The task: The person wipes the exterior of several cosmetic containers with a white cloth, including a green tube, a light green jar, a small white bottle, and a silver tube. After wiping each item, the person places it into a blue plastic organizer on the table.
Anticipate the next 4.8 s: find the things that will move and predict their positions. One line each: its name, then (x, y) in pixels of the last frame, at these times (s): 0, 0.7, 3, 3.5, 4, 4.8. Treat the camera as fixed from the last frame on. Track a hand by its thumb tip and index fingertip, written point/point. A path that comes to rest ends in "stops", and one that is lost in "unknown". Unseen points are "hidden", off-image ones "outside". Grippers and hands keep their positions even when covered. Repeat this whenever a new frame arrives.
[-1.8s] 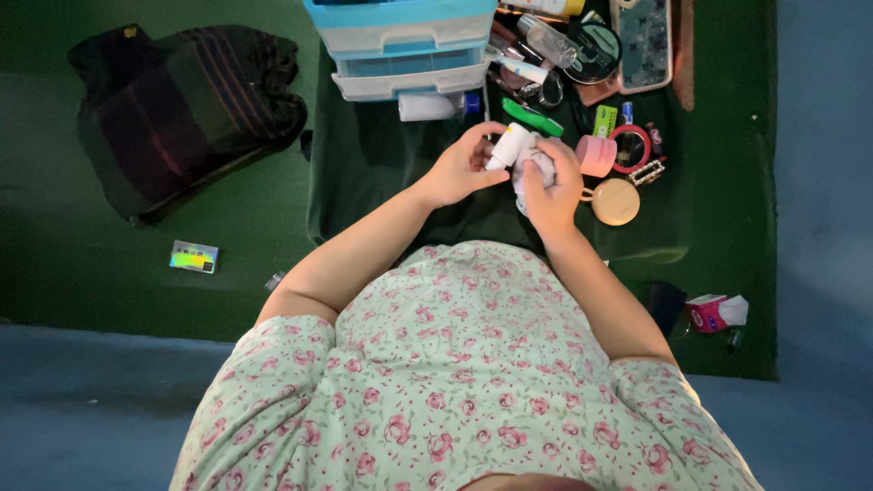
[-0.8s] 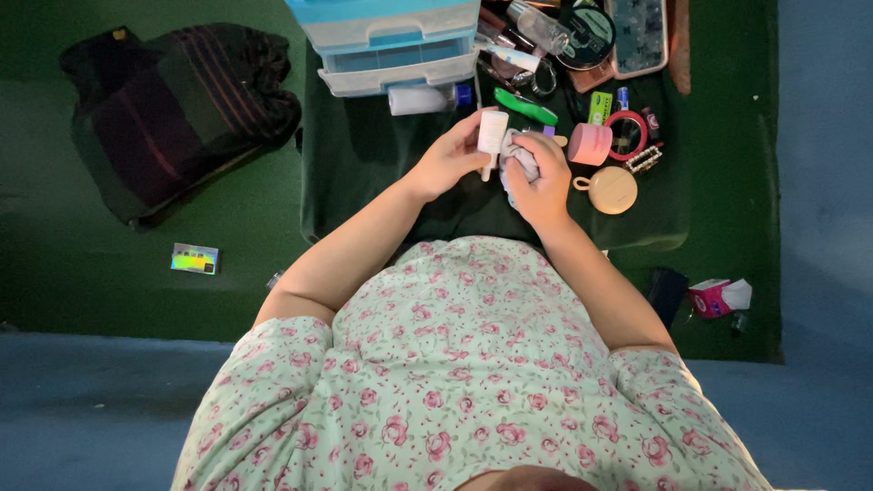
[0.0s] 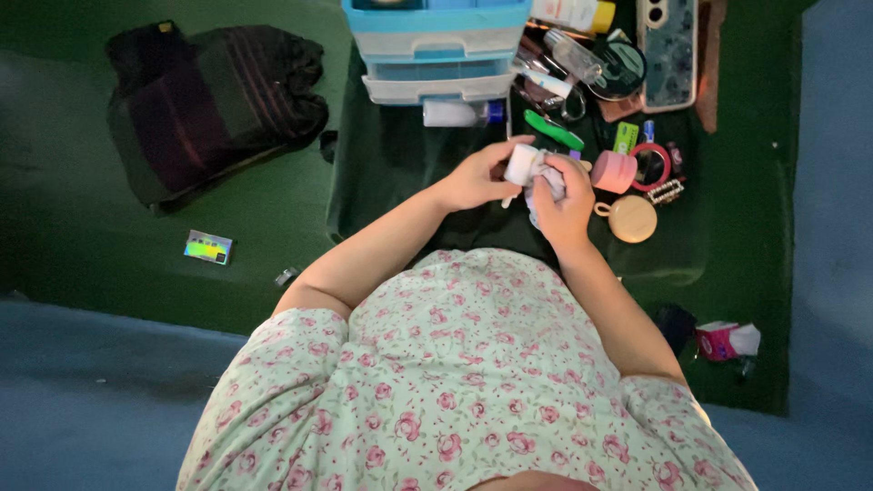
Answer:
white cloth: (547, 183) (546, 186) (534, 191) (533, 189) stops
clear bottle with silver cap: (574, 56) (574, 56) (574, 56) (574, 56) (574, 56) (599, 85)
right hand: (539, 178)/(548, 160) (539, 181)/(547, 163) (526, 186)/(535, 168) (525, 186)/(535, 167) (518, 192)/(526, 174) (519, 189)/(525, 171)

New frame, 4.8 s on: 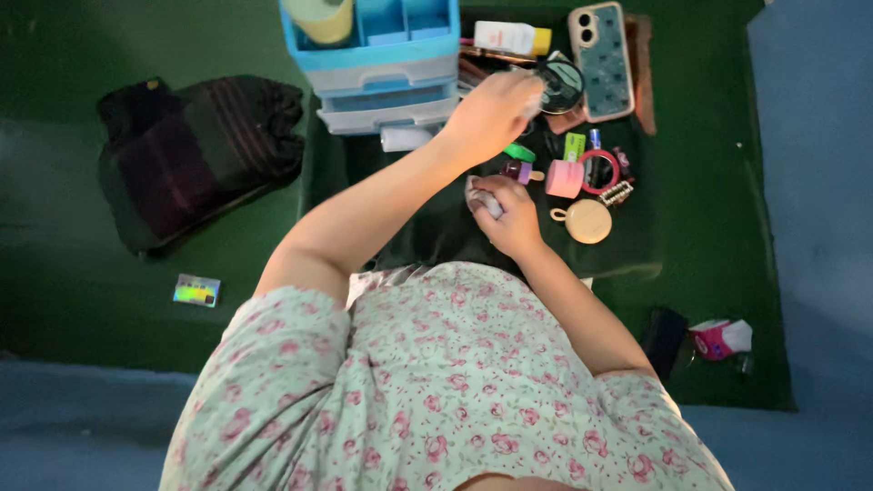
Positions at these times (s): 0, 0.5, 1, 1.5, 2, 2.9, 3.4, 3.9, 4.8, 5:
white cloth: (483, 199) (489, 199) (500, 193) (506, 195) (490, 197) (498, 192) (503, 185) (496, 193) (496, 188) (483, 194)
clear bottle with silver cap: (533, 101) (484, 166) (473, 174) (477, 193) (471, 179) (472, 187) (472, 186) (471, 184) (471, 183) (472, 174)
left hand: (522, 117)/(532, 88) (466, 183)/(457, 167) (475, 209)/(468, 148) (474, 228)/(474, 154) (473, 216)/(468, 148) (471, 224)/(471, 155) (468, 225)/(474, 151) (469, 219)/(474, 147) stops
right hand: (475, 203)/(478, 186) (481, 200)/(484, 182) (491, 191)/(498, 175) (495, 195)/(502, 178) (484, 202)/(486, 185) (489, 195)/(494, 180) (496, 187)/(504, 170) (487, 193)/(494, 178) (486, 190)/(496, 172) (482, 192)/(486, 177)

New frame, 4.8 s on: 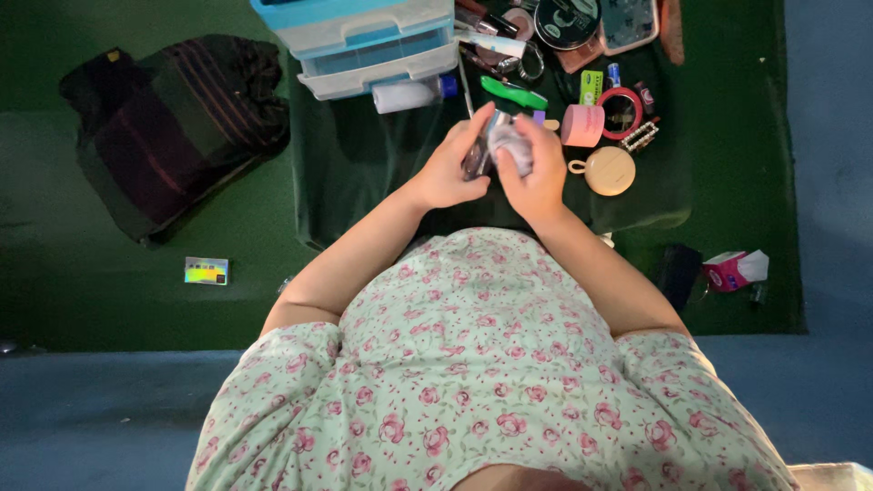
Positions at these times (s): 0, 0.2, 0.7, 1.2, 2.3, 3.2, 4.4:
white cloth: (511, 147) (497, 156) (492, 158) (494, 162) (501, 159) (494, 158) (510, 152)
left hand: (484, 181)/(487, 103) (486, 177)/(481, 97) (477, 175)/(480, 97) (478, 174)/(483, 98) (479, 141)/(486, 113) (468, 129)/(481, 118) (471, 131)/(484, 110)
right hand: (500, 151)/(510, 130) (495, 154)/(499, 137) (491, 157)/(494, 141) (491, 160)/(494, 143) (492, 159)/(499, 142) (489, 158)/(496, 141) (496, 151)/(504, 134)

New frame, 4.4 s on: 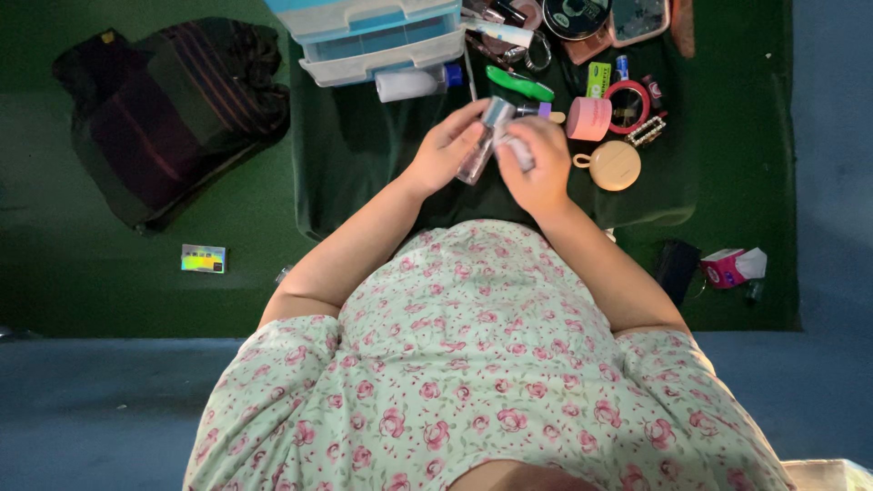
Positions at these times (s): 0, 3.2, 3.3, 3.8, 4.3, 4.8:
white cloth: (516, 147) (499, 154) (491, 153) (486, 161) (496, 152) (511, 145)
white and blue tube: (505, 31) (505, 31) (505, 31) (499, 63) (494, 91) (503, 109)
right hand: (501, 146)/(510, 130) (487, 154)/(493, 136) (483, 157)/(488, 139) (478, 164)/(480, 146) (487, 154)/(491, 135) (499, 144)/(505, 126)

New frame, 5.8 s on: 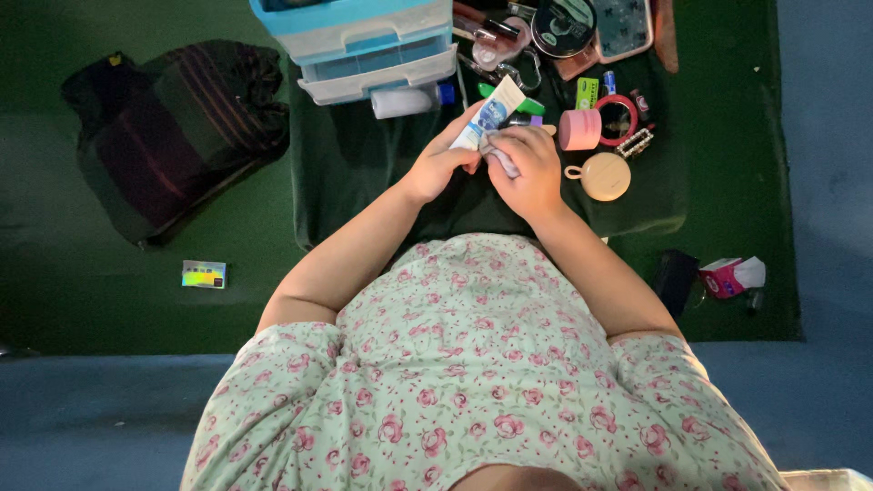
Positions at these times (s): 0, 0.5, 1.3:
left hand: (474, 155)/(489, 103) (477, 143)/(495, 109) (466, 129)/(486, 119)

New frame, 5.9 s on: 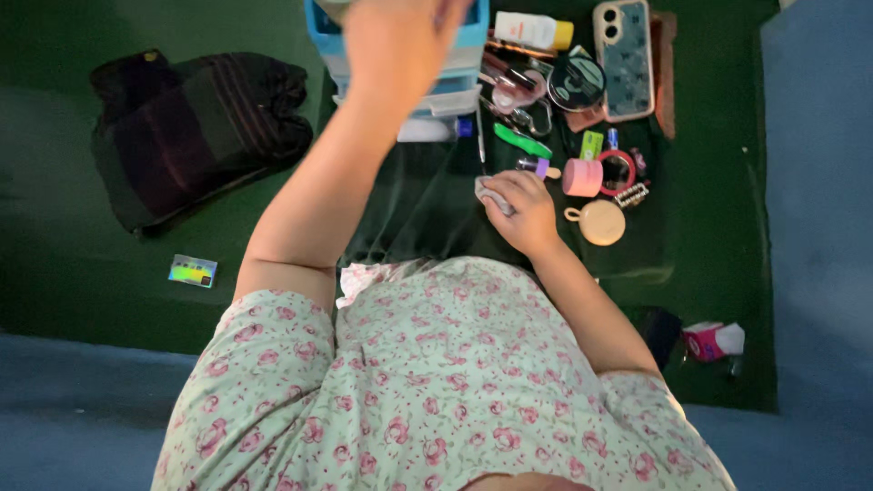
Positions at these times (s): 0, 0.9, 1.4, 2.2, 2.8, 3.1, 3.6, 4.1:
white cloth: (492, 196) (491, 206) (509, 192) (517, 180) (520, 181) (517, 183) (525, 179) (508, 184)
metal eyelash curler: (531, 120) (534, 114) (495, 146) (498, 164) (499, 163) (498, 163) (501, 168) (492, 164)
right hand: (485, 200)/(487, 185) (483, 208)/(481, 192) (503, 191)/(507, 176) (513, 180)/(517, 166) (513, 181)/(517, 167) (512, 183)/(516, 169) (518, 180)/(520, 168) (509, 186)/(511, 172)

